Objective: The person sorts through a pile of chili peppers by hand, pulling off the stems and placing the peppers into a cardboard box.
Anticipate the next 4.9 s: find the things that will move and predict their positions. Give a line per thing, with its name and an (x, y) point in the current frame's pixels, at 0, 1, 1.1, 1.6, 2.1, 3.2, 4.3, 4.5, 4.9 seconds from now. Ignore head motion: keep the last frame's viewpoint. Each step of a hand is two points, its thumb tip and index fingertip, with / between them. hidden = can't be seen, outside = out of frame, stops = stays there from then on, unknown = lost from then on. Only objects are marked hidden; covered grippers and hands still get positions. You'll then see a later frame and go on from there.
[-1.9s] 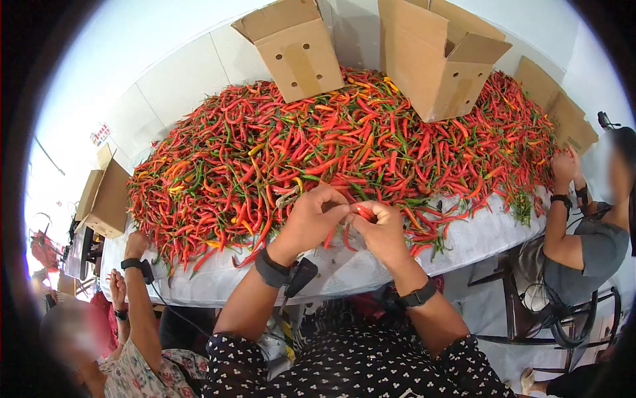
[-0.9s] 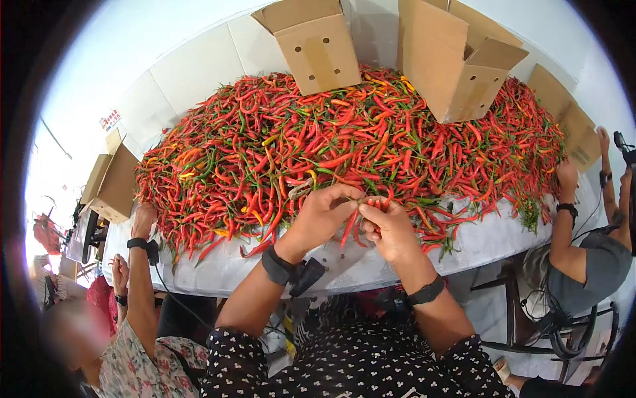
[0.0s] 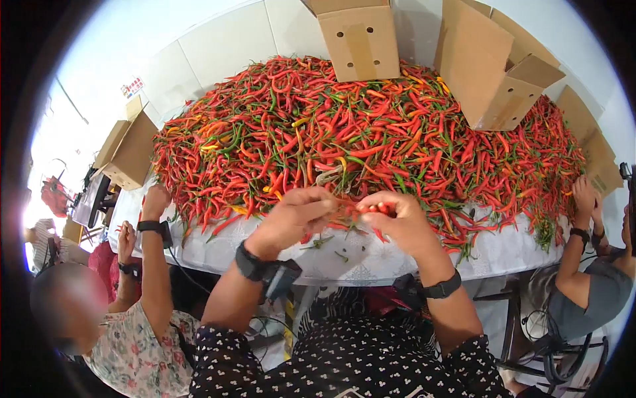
bunch of red chili peppers: (379, 209) (397, 238) (394, 234) (400, 216) (409, 215) (409, 211) (417, 231) (411, 232) (411, 233)
long beige string: (329, 176) (329, 176) (329, 176) (329, 176) (329, 176) (340, 186) (327, 193) stops
left hand: (331, 204)/(332, 210) (346, 222)/(343, 219) (349, 226)/(347, 223) (365, 233)/(362, 226) (372, 202)/(366, 200) (326, 188)/(324, 190) (376, 224)/(378, 219) (371, 208)/(372, 197) (365, 219)/(367, 204)
right hand: (364, 219)/(360, 211) (386, 214)/(386, 215) (381, 211)/(380, 214) (380, 213)/(378, 215) (393, 208)/(389, 207) (415, 206)/(406, 197) (418, 204)/(413, 211) (411, 206)/(406, 212) (411, 209)/(407, 212)

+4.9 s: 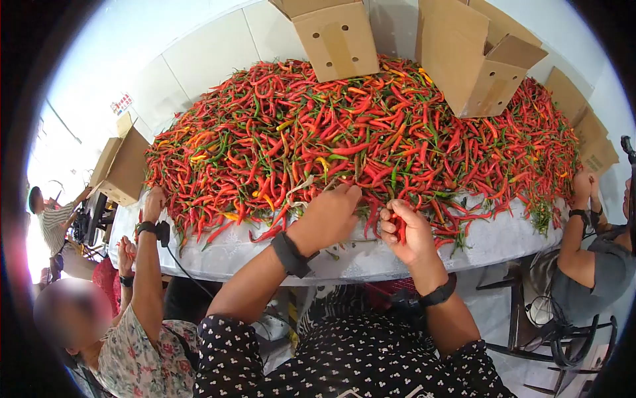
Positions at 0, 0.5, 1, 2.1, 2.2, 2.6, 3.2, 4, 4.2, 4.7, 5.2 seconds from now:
bunch of red chili peppers: (399, 227) (390, 208) (381, 217) (380, 227) (380, 228) (390, 221) (385, 229) (383, 238) (389, 226) (393, 233) (413, 221)
left hand: (352, 215)/(353, 201) (361, 195)/(355, 196) (363, 194)/(359, 200) (363, 196)/(356, 199) (364, 195)/(354, 198) (316, 184)/(310, 182) (349, 223)/(357, 213) (349, 237)/(356, 234) (343, 217)/(349, 221) (373, 219)/(363, 235) (370, 231)/(357, 224)
right hand: (397, 202)/(393, 206) (368, 207)/(366, 202) (366, 208)/(366, 208) (373, 205)/(369, 210) (373, 206)/(369, 211) (385, 204)/(380, 207) (371, 219)/(370, 221) (375, 226)/(365, 228) (386, 212)/(374, 214) (389, 222)/(379, 222) (415, 202)/(403, 193)

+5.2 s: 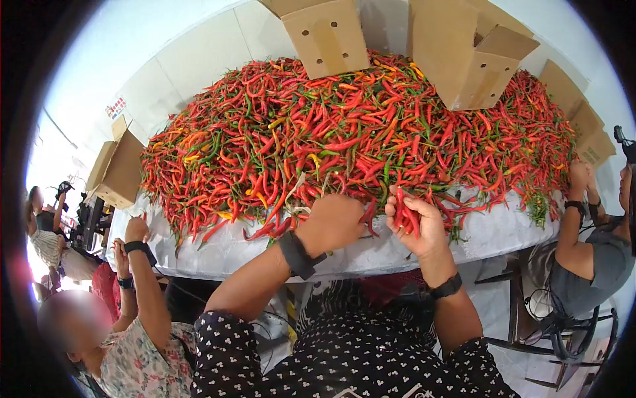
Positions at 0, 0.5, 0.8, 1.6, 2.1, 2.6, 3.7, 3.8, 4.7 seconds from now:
bunch of red chili peppers: (405, 215) (391, 221) (410, 216) (390, 217) (530, 73) hidden hidden hidden hidden
bunch of red chili peppers: hidden hidden hidden hidden hidden hidden (381, 220) (375, 229) (386, 197)
left hand: (363, 226)/(349, 219) (368, 226)/(362, 228) (375, 214)/(369, 207) (368, 201)/(368, 197) (351, 190)/(341, 190) (363, 201)/(359, 195) (358, 221)/(358, 218) (358, 215)/(357, 212) (371, 218)/(364, 222)
right hand: (408, 195)/(396, 187) (382, 204)/(377, 202) (412, 188)/(404, 197) (374, 205)/(374, 203) (509, 44)/(510, 54) (454, 94)/(453, 88) (374, 220)/(376, 211) (374, 222)/(375, 214) (393, 197)/(384, 193)

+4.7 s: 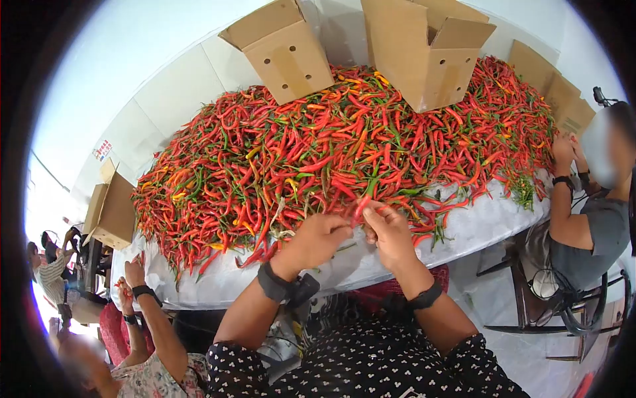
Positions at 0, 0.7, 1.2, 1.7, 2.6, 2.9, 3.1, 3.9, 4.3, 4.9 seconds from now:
bunch of red chili peppers: (362, 210) (356, 246) (374, 214) (367, 240) (350, 247) (355, 249) (369, 243) (368, 246) (371, 248) (349, 256)
left hand: (349, 233)/(344, 237) (343, 218)/(338, 220) (315, 208)/(313, 204) (322, 223)/(316, 223) (333, 234)/(328, 231) (334, 246)/(332, 247) (296, 228)/(296, 225) (335, 229)/(336, 220) (336, 238)/(336, 229) (319, 252)/(319, 253)
right hand: (367, 209)/(360, 206) (349, 231)/(346, 238) (379, 201)/(369, 208) (351, 214)/(348, 223) (340, 239)/(340, 245) (341, 247)/(339, 249) (355, 226)/(350, 228) (351, 221)/(347, 226) (352, 226)/(349, 228) (329, 256)/(324, 253)

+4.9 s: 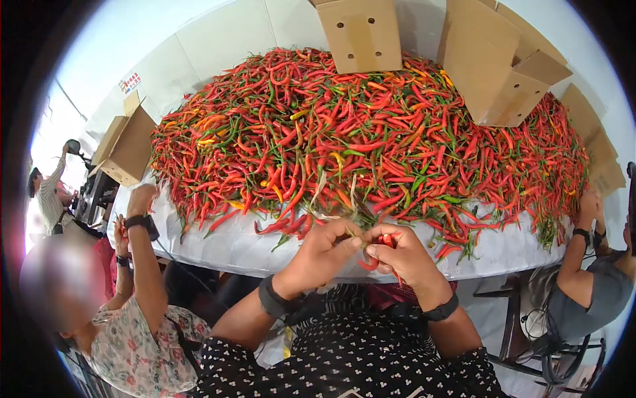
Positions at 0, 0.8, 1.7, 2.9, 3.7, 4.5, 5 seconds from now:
long beige string: (320, 201) (327, 207) (269, 157) hidden hidden hidden hidden
left hand: (359, 241)/(359, 241) (319, 213)/(320, 203) (186, 150)/(192, 150) (299, 201)/(292, 196) (347, 199)/(349, 194) (298, 186)/(300, 180) (322, 199)/(331, 191)
right hand: (368, 247)/(362, 242) (385, 227)/(375, 219) (387, 225)/(380, 221) (384, 233)/(385, 226) (362, 219)/(356, 218) (380, 216)/(377, 225) (388, 217)/(382, 220)

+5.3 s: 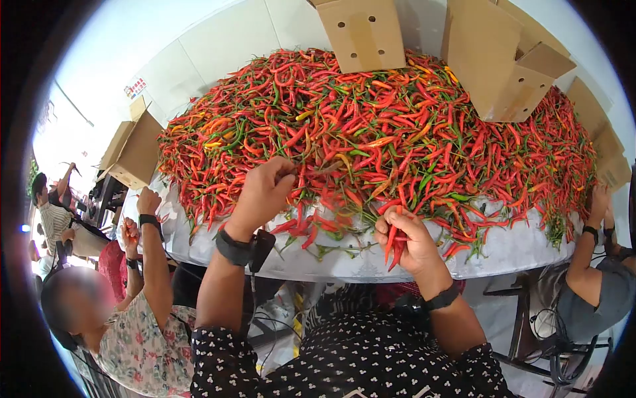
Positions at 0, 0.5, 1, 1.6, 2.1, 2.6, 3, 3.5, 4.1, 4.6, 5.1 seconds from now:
left hand: (291, 180)/(291, 172) (343, 203)/(349, 197) (334, 169)/(330, 173) (343, 192)/(340, 190) (336, 209)/(331, 202) (303, 180)/(298, 184) (365, 229)/(358, 229) (373, 266)/(368, 263) (382, 216)/(379, 210) (369, 227)/(368, 226) (372, 228)/(371, 228)
right hand: (393, 215)/(391, 218) (392, 217)/(390, 219) (387, 218)/(384, 218) (388, 219)/(377, 217) (387, 221)/(378, 218) (386, 221)/(375, 217) (385, 222)/(380, 215) (395, 213)/(390, 216) (403, 205)/(398, 208) (397, 209)/(395, 210) (397, 211)/(395, 212)

